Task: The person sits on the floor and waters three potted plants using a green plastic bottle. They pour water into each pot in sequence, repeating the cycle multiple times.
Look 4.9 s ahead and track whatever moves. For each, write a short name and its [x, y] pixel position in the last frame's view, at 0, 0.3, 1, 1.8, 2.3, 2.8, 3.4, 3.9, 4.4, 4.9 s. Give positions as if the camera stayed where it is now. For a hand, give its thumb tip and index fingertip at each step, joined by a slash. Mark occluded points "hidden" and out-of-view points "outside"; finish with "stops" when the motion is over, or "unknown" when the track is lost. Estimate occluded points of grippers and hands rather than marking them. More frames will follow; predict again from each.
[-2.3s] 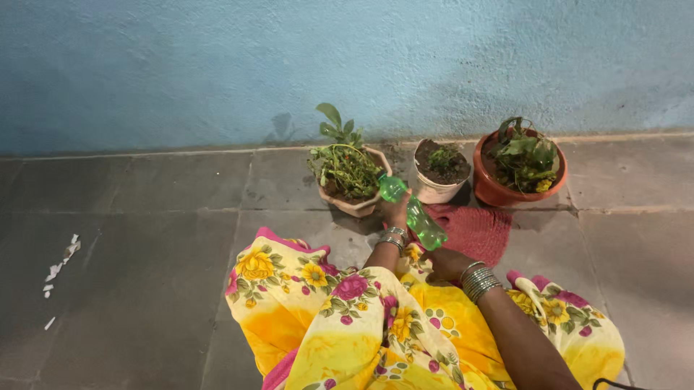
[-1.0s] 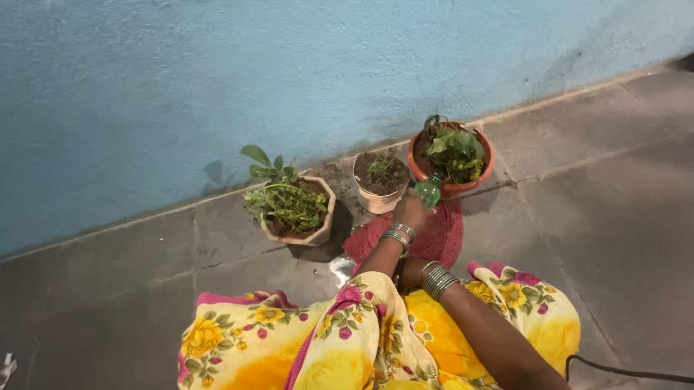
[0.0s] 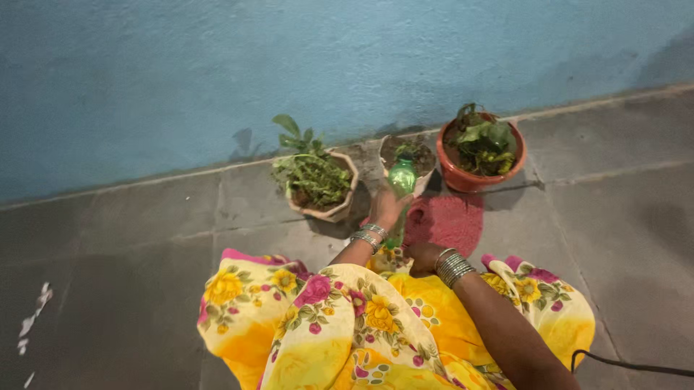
green plastic bottle: [398, 200] [383, 214] [379, 212] [372, 220] [382, 218] [433, 201] [452, 207] [451, 199] [450, 173] [473, 170]
left hand: [414, 196]/[385, 178] [392, 201]/[375, 202] [382, 200]/[378, 195] [302, 209]/[295, 213] [309, 207]/[300, 207] [310, 209]/[296, 207] [311, 207]/[295, 208] [301, 209]/[298, 207] [301, 207]/[293, 209] [302, 157]/[281, 135]
right hand: [415, 273]/[407, 259] [412, 274]/[404, 260] [379, 228]/[386, 191] [372, 230]/[374, 198] [377, 231]/[386, 203] [418, 207]/[449, 189] [442, 202]/[461, 198] [437, 203]/[471, 187] [436, 173]/[463, 159] [456, 173]/[491, 154]

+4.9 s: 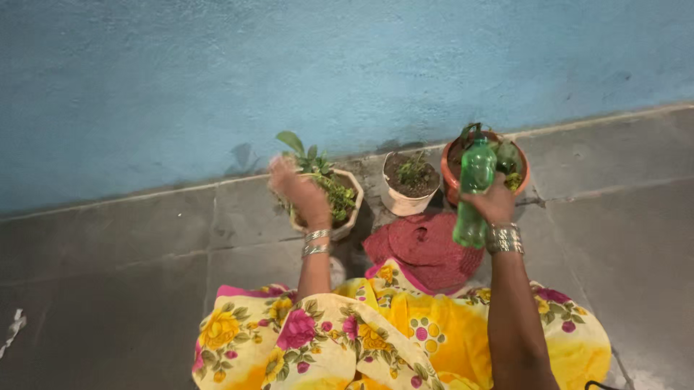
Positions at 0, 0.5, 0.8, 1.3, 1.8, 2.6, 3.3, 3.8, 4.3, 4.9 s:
green plastic bottle: [474, 193] [521, 190] [521, 188] [516, 192] [517, 196] [515, 201] [537, 201] [530, 202] [521, 200] [544, 204]
left hand: [303, 181]/[282, 159] [467, 142]/[477, 112] [484, 130]/[502, 113] [481, 131]/[478, 129] [482, 142]/[481, 136] [484, 143]/[484, 125] [479, 140]/[475, 123] [481, 140]/[470, 126] [476, 142]/[470, 129] [475, 146]/[465, 127]
right hand: [458, 197]/[491, 177] [503, 196]/[543, 174] [503, 196]/[540, 171] [500, 200]/[532, 170] [499, 208]/[532, 173] [499, 213]/[527, 175] [519, 211]/[553, 182] [512, 211]/[544, 178] [505, 209]/[534, 177] [526, 213]/[559, 185]

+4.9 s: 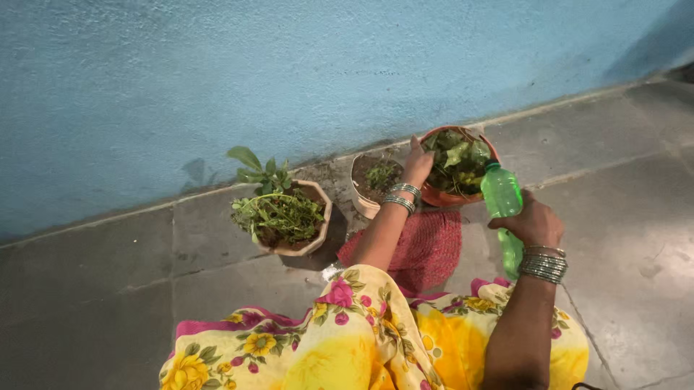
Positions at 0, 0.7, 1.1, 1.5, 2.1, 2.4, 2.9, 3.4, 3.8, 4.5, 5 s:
green plastic bottle: [506, 217] [480, 215] [436, 221] [375, 241] [326, 260] [314, 264] [312, 268] [323, 264] [349, 247] [367, 243] [384, 237]
left hand: [436, 152]/[424, 133] [346, 226]/[343, 212] [270, 231]/[267, 220] [252, 237]/[242, 241] [273, 248]/[265, 237] [285, 235]/[285, 225] [274, 235]/[281, 227] [267, 237]/[275, 226] [277, 232]/[278, 234] [342, 328]/[348, 320] [369, 304]/[377, 285]
right hand: [489, 228]/[521, 194] [461, 225]/[498, 197] [423, 234]/[452, 197] [367, 260]/[376, 218] [326, 281]/[326, 233] [315, 279]/[318, 243] [318, 284]/[311, 244] [319, 279]/[320, 239] [343, 263]/[352, 224] [360, 259]/[374, 222] [371, 252]/[393, 218]

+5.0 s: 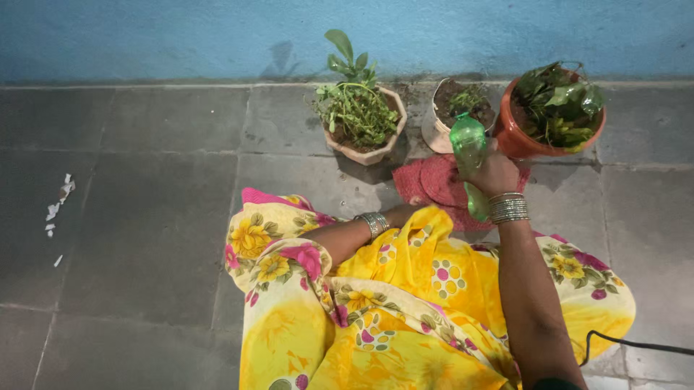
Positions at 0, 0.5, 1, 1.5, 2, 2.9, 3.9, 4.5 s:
green plastic bottle: [473, 165] [485, 164] [522, 172] [528, 184] [509, 175] [450, 160] [424, 169] [503, 161]
left hand: [431, 229]/[442, 216] [413, 223]/[411, 220] [414, 223]/[409, 222] [408, 168]/[395, 165] [369, 150]/[361, 148] [354, 157]/[353, 152] [365, 159]/[372, 155] [367, 163]/[362, 162]
right hand: [454, 176]/[488, 148] [468, 174]/[508, 143] [504, 183]/[549, 152] [512, 185]/[543, 182] [492, 181]/[532, 163] [437, 172]/[465, 139] [413, 182]/[433, 146] [485, 156]/[527, 147]

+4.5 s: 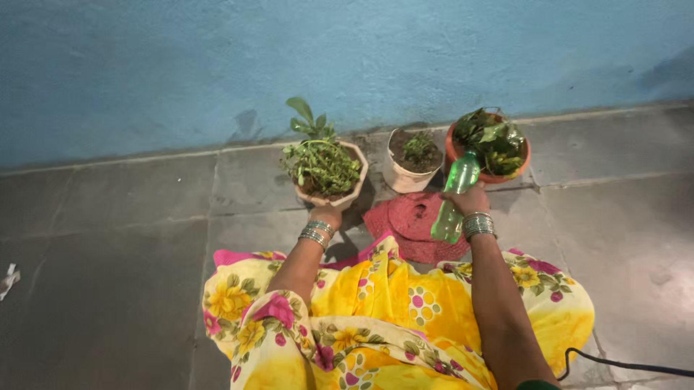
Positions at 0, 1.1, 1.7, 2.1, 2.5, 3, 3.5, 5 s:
green plastic bottle: [457, 197] [458, 197] [394, 202] [380, 206] [388, 201] [415, 200] [438, 185] [423, 190]
left hand: [335, 211]/[330, 211] [319, 213]/[317, 208] [314, 219]/[310, 209] [318, 222]/[314, 214] [323, 223]/[318, 215] [331, 226]/[329, 210] [332, 226]/[328, 214] [334, 226]/[344, 202]
right hand: [441, 195]/[475, 183] [442, 196]/[467, 182] [388, 213]/[399, 184] [382, 215]/[386, 187] [379, 213]/[395, 175] [401, 206]/[427, 187] [422, 186]/[455, 175] [408, 199]/[435, 181]

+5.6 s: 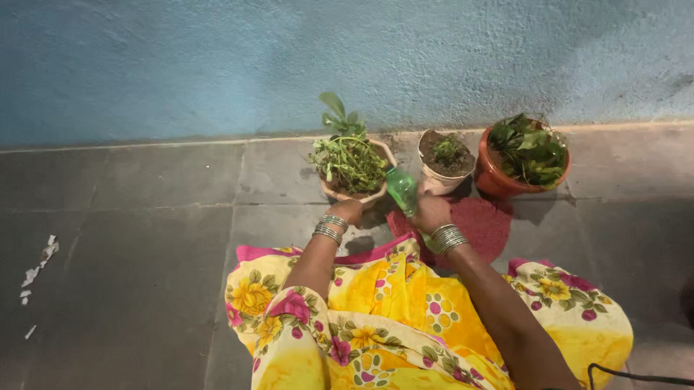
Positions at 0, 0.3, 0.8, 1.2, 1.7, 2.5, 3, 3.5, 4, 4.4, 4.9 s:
green plastic bottle: [412, 206] [408, 210] [409, 206] [452, 187] [486, 199] [484, 193] [460, 187] [446, 183] [400, 200] [416, 191] [483, 192]
left hand: [359, 229]/[355, 214] [358, 231]/[354, 220] [358, 230]/[356, 216] [359, 232]/[375, 200] [365, 233]/[360, 220] [362, 230]/[359, 218] [357, 230]/[354, 218] [354, 228]/[364, 197] [352, 229]/[352, 215] [353, 227]/[369, 198] [359, 231]/[358, 214]
right hand: [409, 215]/[422, 181] [410, 223]/[416, 187] [405, 220]/[420, 186] [434, 193]/[470, 173] [475, 193]/[506, 192] [469, 193]/[507, 181] [445, 195]/[475, 174] [433, 194]/[459, 169] [398, 219]/[406, 183] [406, 203]/[429, 165] [465, 191]/[507, 181]

